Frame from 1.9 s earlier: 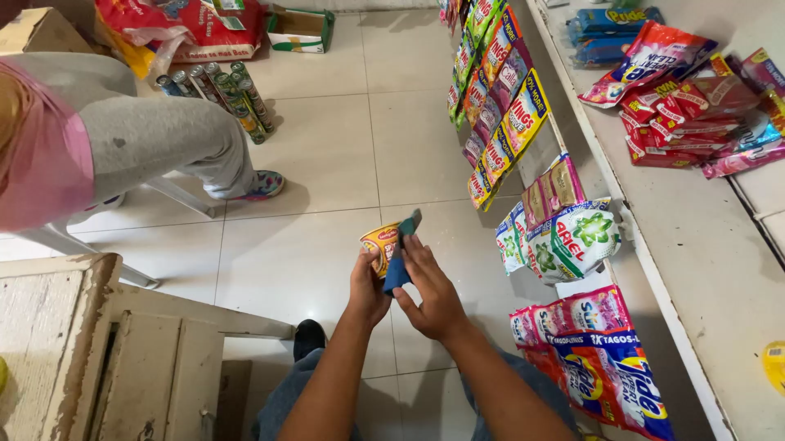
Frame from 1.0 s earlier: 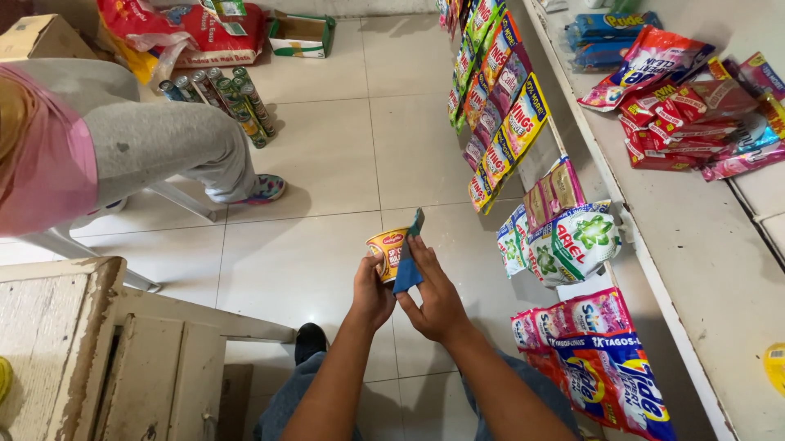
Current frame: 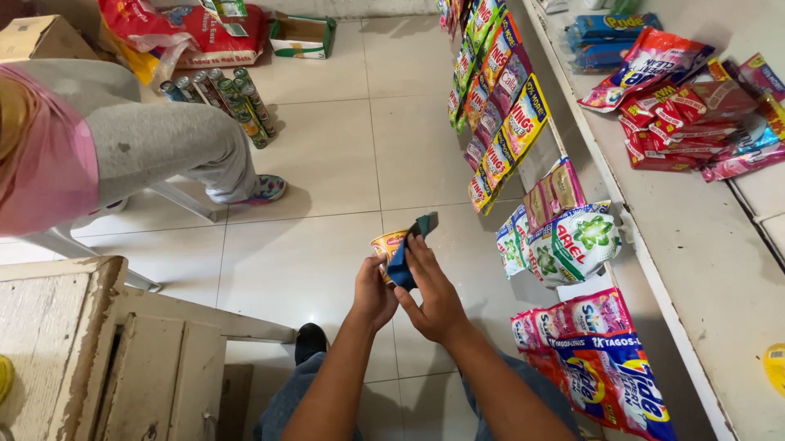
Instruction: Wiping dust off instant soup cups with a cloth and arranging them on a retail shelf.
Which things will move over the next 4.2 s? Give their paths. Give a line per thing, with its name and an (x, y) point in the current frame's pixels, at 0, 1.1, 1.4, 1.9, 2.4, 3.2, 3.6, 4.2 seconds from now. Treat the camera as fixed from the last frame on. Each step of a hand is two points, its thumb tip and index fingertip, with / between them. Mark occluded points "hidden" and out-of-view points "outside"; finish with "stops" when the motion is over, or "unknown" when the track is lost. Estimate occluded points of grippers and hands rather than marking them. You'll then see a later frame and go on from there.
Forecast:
right hand: (399, 288)/(406, 248) (389, 292)/(396, 253) (390, 291)/(396, 253) (387, 296)/(387, 265) (389, 294)/(388, 266) (390, 294)/(389, 266) (394, 289)/(401, 249) (384, 309)/(388, 262)

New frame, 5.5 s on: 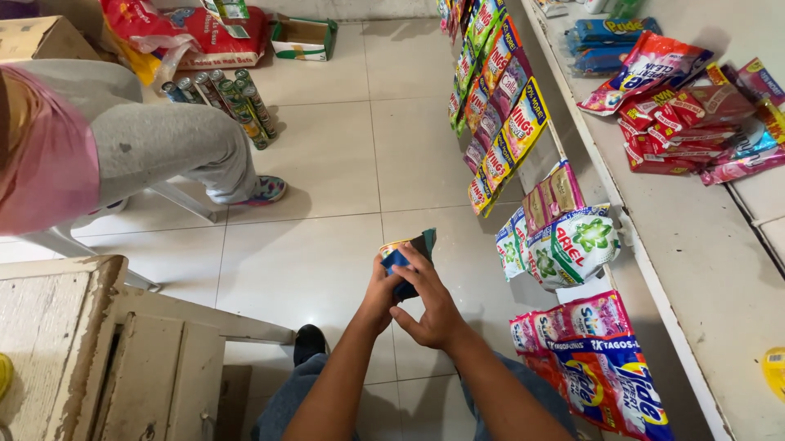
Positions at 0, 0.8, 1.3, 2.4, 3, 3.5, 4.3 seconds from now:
yellow instant soup cup: (389, 251) (375, 248) (367, 239) (386, 274) (387, 270) (400, 260) (398, 275)
blue, teal and grey cloth: (407, 258) (395, 253) (378, 254) (404, 246) (406, 247) (420, 257) (409, 259)
left hand: (408, 265)/(395, 248) (384, 253)/(382, 242) (349, 249)/(379, 239) (369, 250)/(403, 238) (385, 251)/(398, 233) (413, 264)/(409, 245) (405, 268)/(413, 254)
right hand: (390, 307)/(394, 268) (396, 290)/(408, 246) (390, 296)/(394, 259) (407, 287)/(422, 241) (407, 287)/(424, 241) (418, 275)/(430, 244) (409, 279)/(426, 234)

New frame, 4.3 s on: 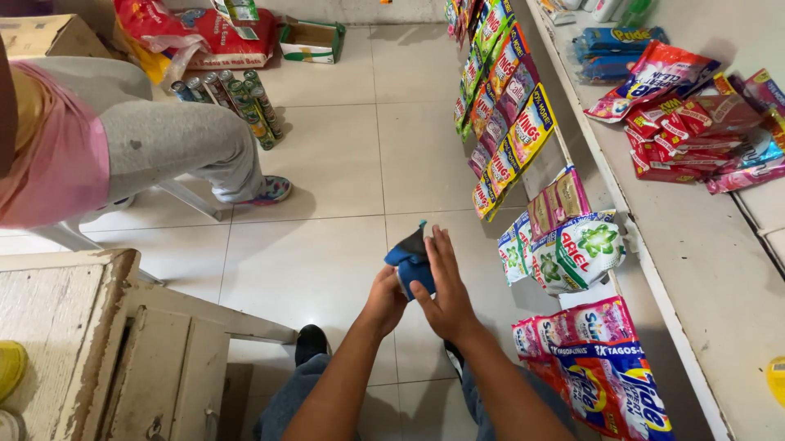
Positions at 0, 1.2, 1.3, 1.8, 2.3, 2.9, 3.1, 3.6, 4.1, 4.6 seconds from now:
yellow instant soup cup: (400, 277) (403, 262) (402, 261) (402, 256) (404, 260) (406, 261) (404, 262) (396, 252) (408, 249) (400, 251)
blue, teal and grey cloth: (412, 261) (428, 259) (428, 259) (430, 261) (429, 263) (437, 263) (435, 262) (418, 263) (430, 258) (424, 261)
left hand: (407, 271)/(415, 257) (411, 265)/(404, 245) (410, 264)/(402, 244) (409, 266)/(393, 239) (407, 262)/(402, 242) (408, 268)/(408, 245) (406, 266)/(408, 246) (391, 255)/(387, 248) (387, 257)/(410, 253) (384, 252)/(395, 242)
right hand: (412, 281)/(429, 236) (423, 271)/(435, 239) (421, 271)/(434, 241) (421, 269)/(433, 255) (418, 272)/(426, 246) (426, 268)/(423, 263) (423, 269)/(422, 266) (412, 282)/(414, 258) (417, 277)/(439, 238) (414, 280)/(424, 251)

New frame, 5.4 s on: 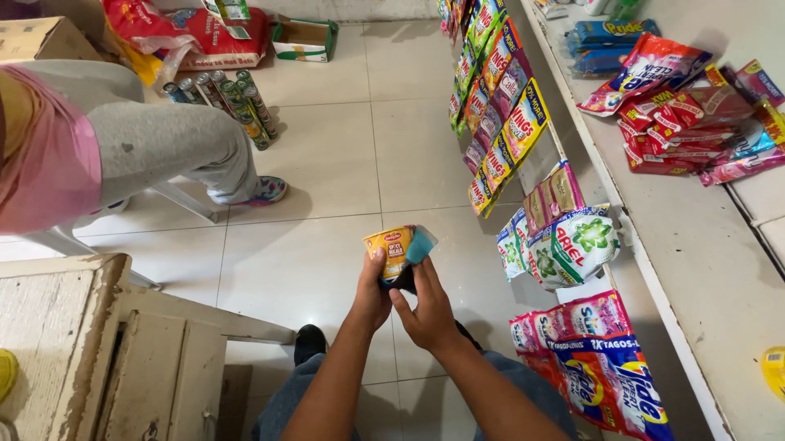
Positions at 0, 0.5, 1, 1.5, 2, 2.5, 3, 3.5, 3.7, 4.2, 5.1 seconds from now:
yellow instant soup cup: (391, 251) (401, 254) (394, 248) (379, 244) (376, 238) (385, 240) (398, 254) (400, 265) (409, 269) (415, 264) hidden
blue, teal and grey cloth: (412, 258) (421, 263) (414, 260) (397, 264) (394, 266) (403, 261) (419, 257) (421, 253) (420, 257) (440, 259) hidden
left hand: (376, 249)/(390, 242) (381, 253)/(409, 248) (378, 255)/(416, 252) (359, 252)/(400, 248) (350, 247)/(393, 244) (365, 248)/(404, 239) (394, 257)/(418, 244) (413, 277)/(411, 250) (421, 283)/(410, 249) (425, 286)/(408, 250) unknown
right hand: (393, 291)/(413, 249) (411, 272)/(421, 247) (387, 292)/(417, 256) (361, 320)/(385, 272) (356, 331)/(373, 274) (370, 313)/(392, 265) (394, 292)/(415, 256) (402, 282)/(421, 244) (411, 274)/(418, 249) (438, 267)/(431, 265) unknown

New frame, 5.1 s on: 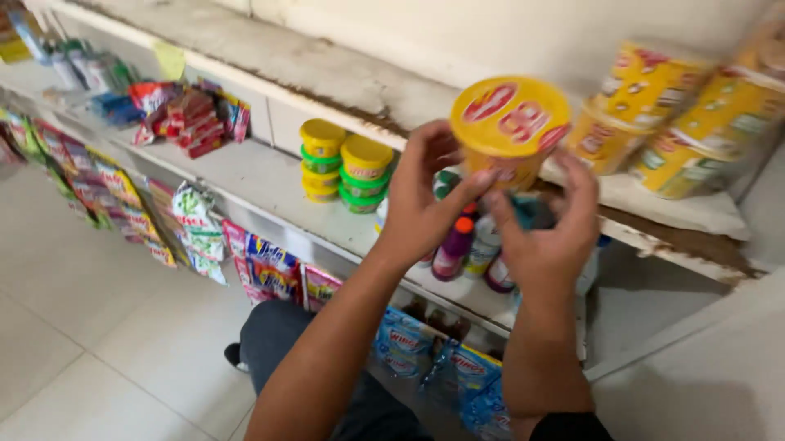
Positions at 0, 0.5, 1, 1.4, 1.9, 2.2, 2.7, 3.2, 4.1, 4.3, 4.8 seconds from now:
yellow instant soup cup: (508, 132) (674, 49) (693, 59) (673, 144) (666, 151) (679, 142) hidden hidden hidden hidden hidden
blue, teal and grey cloth: (527, 214) (676, 143) (682, 166) (668, 218) (646, 214) (651, 215) (314, 264) outside outside outside (159, 426)
left hand: (488, 179)/(456, 125) (631, 144)/(622, 52) (641, 162)/(641, 62) (649, 197)/(630, 128) (638, 194)/(620, 145) (645, 188)/(636, 143) (307, 267)/(300, 250) outside outside outside outside
right hand: (492, 195)/(561, 153) (644, 124)/(727, 73) (654, 144)/(720, 96) (650, 211)/(700, 161) (636, 210)/(667, 180) (636, 208)/(681, 170) (312, 225)/(311, 221) outside outside outside (157, 391)/(136, 417)

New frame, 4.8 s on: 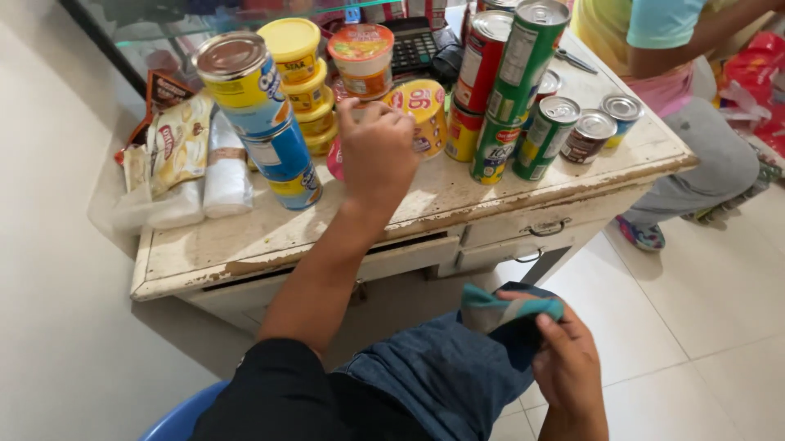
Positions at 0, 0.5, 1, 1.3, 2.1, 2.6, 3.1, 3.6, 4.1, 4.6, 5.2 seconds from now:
blue, teal and grey cloth: (509, 315) outside outside outside (777, 354) (784, 374) (773, 374) (756, 376) (759, 362) stops
yellow instant soup cup: (418, 116) outside outside (756, 329) (764, 335) (764, 344) (764, 354) (781, 359) hidden hidden hidden
left hand: (405, 132)/(407, 132) (700, 290)/(740, 293) outside (756, 361)/(750, 298) (741, 377)/(767, 331) (736, 388)/(784, 344) (724, 388)/(777, 346) (739, 390)/outside (743, 396)/outside (742, 395)/outside (739, 396)/outside
right hand: (541, 315)/(520, 296) outside outside outside (714, 354)/(745, 341) (735, 364)/(765, 357) (728, 367)/(763, 369) (741, 374)/(775, 378) (735, 367)/(781, 366) (728, 366)/(771, 366) (727, 366)/(770, 367)

